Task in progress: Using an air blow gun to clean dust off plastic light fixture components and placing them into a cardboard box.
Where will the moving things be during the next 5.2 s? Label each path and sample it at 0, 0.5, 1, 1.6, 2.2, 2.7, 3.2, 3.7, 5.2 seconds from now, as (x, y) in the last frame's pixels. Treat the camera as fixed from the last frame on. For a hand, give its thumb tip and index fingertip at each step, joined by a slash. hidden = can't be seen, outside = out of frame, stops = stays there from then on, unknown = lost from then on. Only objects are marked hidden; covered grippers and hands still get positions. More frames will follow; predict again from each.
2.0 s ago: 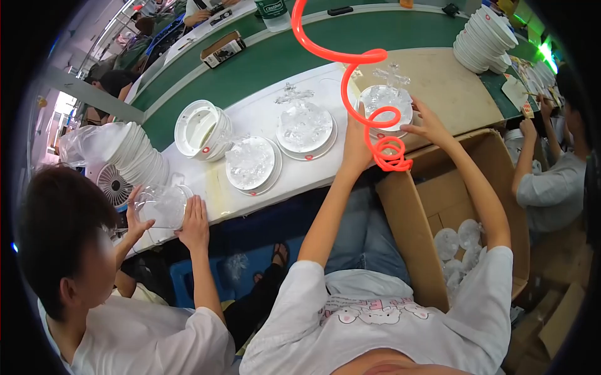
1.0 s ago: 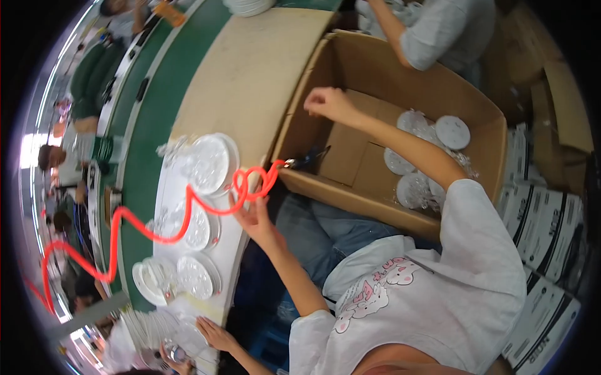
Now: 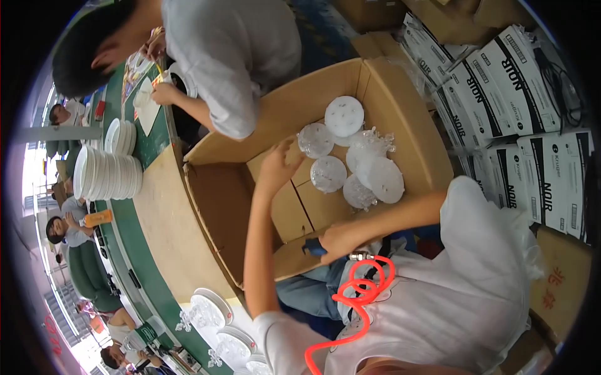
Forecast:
blue air blow gun with orange coiled hose: (321, 247) hidden hidden (317, 216) (318, 219) (318, 217) (314, 225) (316, 217) (315, 216)
clear plastic light fixture with round base: (345, 116) (347, 114) (339, 114) (249, 208) (257, 205) (260, 205) (255, 202) (255, 203) (249, 210)
left hand: (302, 155)/(291, 141) (367, 126)/(324, 113) (357, 132)/(319, 107) (267, 221)/(233, 202) (275, 217)/(242, 199) (277, 218)/(244, 198) (275, 211)/(240, 199) (276, 212)/(239, 199) (238, 227)/(244, 200)
right hand: (323, 263)/(333, 248) (333, 267)/(326, 269) (342, 269)/(336, 264) (327, 230)/(316, 222) (329, 233)/(319, 224) (328, 231)/(322, 223) (326, 240)/(311, 236) (329, 233)/(317, 229) (329, 230)/(318, 222)

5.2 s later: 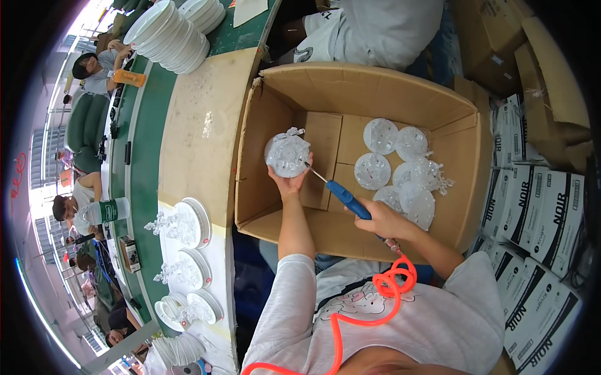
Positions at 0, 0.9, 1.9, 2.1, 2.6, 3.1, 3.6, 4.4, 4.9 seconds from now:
blue air blow gun with orange coiled hose: (350, 201) (347, 210) (352, 203) (354, 195) (350, 199) (354, 193) (362, 190) (372, 196) (370, 189)
clear plastic light fixture with round base: (287, 155) (286, 154) (286, 154) (286, 154) (285, 154) (287, 153) (287, 145) (200, 158) (206, 162)
left hand: (267, 163)/(286, 143) (266, 164)/(284, 145) (265, 162)/(285, 145) (266, 161)/(285, 144) (266, 161)/(285, 144) (266, 161)/(283, 142) (262, 152)/(282, 133) (184, 184)/(208, 145) (195, 178)/(224, 157)
right hand: (357, 222)/(350, 208) (359, 230)/(351, 216) (363, 224)/(358, 212) (363, 218)/(357, 204) (360, 218)/(357, 205) (363, 217)/(359, 205) (373, 214)/(361, 202) (380, 217)/(368, 206) (377, 213)/(367, 200)

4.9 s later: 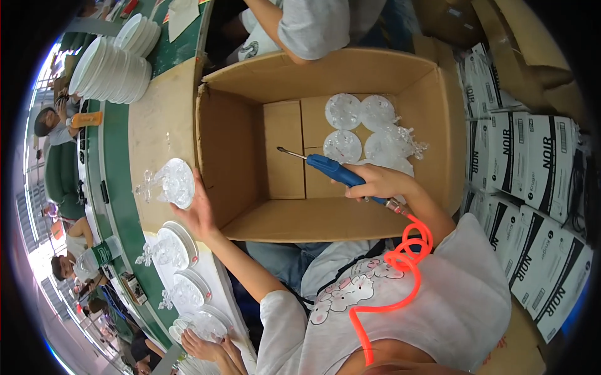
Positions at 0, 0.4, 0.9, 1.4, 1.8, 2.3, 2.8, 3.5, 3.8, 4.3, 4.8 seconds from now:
blue air blow gun with orange coiled hose: (338, 172) (371, 158) (342, 180) (341, 182) (342, 198) (333, 185) (336, 171) (330, 185) (331, 186) (333, 188) (336, 175)
clear plastic light fixture with round base: (393, 144) (393, 144) (397, 145) (367, 130) (286, 123) (277, 148) (276, 151) (274, 154) (272, 156) (276, 156) (269, 158)
left hand: (169, 201)/(191, 172) (287, 148)/(296, 143) (383, 131)/(381, 136) (339, 124)/(351, 122) (268, 133)/(274, 120) (258, 158)/(267, 144) unknown
right hand: (350, 196)/(338, 184) (378, 185)/(363, 171) (360, 203)/(348, 189) (360, 207)/(342, 193) (361, 216)/(346, 201) (347, 201)/(347, 189) (350, 191)/(348, 181) (345, 202)/(345, 190) (346, 201)/(348, 189) (347, 204)/(347, 194) (350, 194)/(348, 185)

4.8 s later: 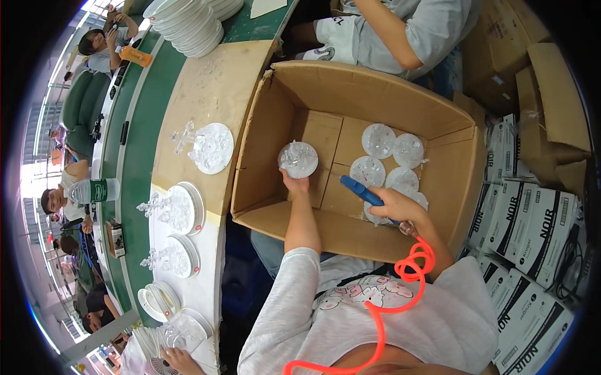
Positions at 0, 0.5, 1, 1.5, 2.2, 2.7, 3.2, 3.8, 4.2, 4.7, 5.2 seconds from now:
blue air blow gun with orange coiled hose: (362, 191) (359, 196) (356, 201) (359, 198) (368, 189) (367, 197) (385, 187) (376, 194) (395, 180) (399, 177) (374, 192)
clear plastic light fixture with round base: (299, 159) (301, 159) (303, 158) (299, 161) (302, 160) (304, 152) (235, 93) (228, 87) (226, 93) stops
clear plastic light fixture with round base: (367, 172) (367, 172) (367, 172) (367, 172) (367, 172) (367, 172) (367, 172) (367, 172) (367, 172) (365, 174) (323, 166)
right hand: (371, 211)/(370, 203) (368, 216)/(371, 207) (365, 219)/(366, 211) (370, 214)/(370, 205) (375, 207)/(373, 198) (374, 217)/(364, 207) (393, 214)/(373, 197) (382, 218)/(366, 205) (400, 206)/(385, 190) (401, 202)/(388, 186) (383, 212)/(377, 203)

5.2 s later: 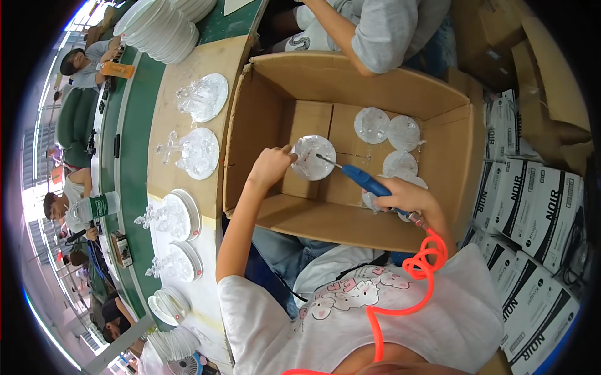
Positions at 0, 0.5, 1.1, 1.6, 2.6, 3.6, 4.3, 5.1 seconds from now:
blue air blow gun with orange coiled hose: (367, 182) (352, 189) (349, 166) (365, 154) (355, 188) (350, 183) (349, 194) (357, 182)
clear plastic light fixture with round base: (313, 157) (299, 160) (338, 181) (337, 184) (292, 149) (299, 150) (293, 149) (285, 148)
left hand: (287, 161)/(291, 160) (280, 166)/(284, 164) (322, 186)/(329, 182) (304, 161)/(312, 159) (268, 140)/(288, 133) (271, 140)/(291, 138) (269, 140)/(290, 135) (260, 145)/(277, 136)
right hand: (378, 202)/(371, 192) (364, 207)/(366, 199) (351, 194)/(352, 167) (356, 181)/(359, 164) (364, 213)/(357, 198) (360, 205)/(363, 194) (361, 215)/(363, 203) (368, 203)/(369, 192)

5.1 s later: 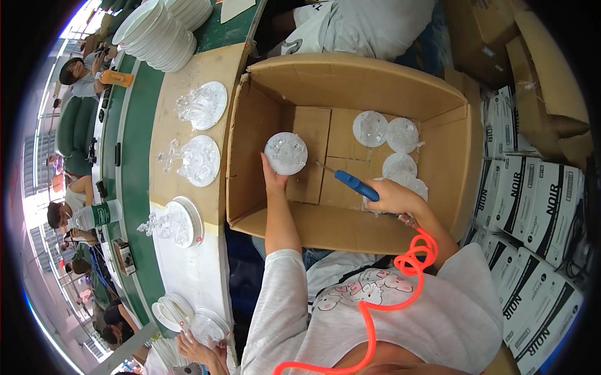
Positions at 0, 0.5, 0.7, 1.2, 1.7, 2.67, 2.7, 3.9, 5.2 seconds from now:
blue air blow gun with orange coiled hose: (357, 186) (350, 195) (352, 194) (360, 186) (359, 184) (361, 187) (359, 192) (359, 187) (383, 178)
right hand: (368, 207)/(370, 196) (362, 215)/(363, 202) (362, 213)/(364, 201) (369, 208)/(364, 193) (370, 207)/(368, 193) (371, 208)/(369, 194) (370, 211)/(365, 197) (370, 212)/(364, 197) (390, 209)/(367, 187)

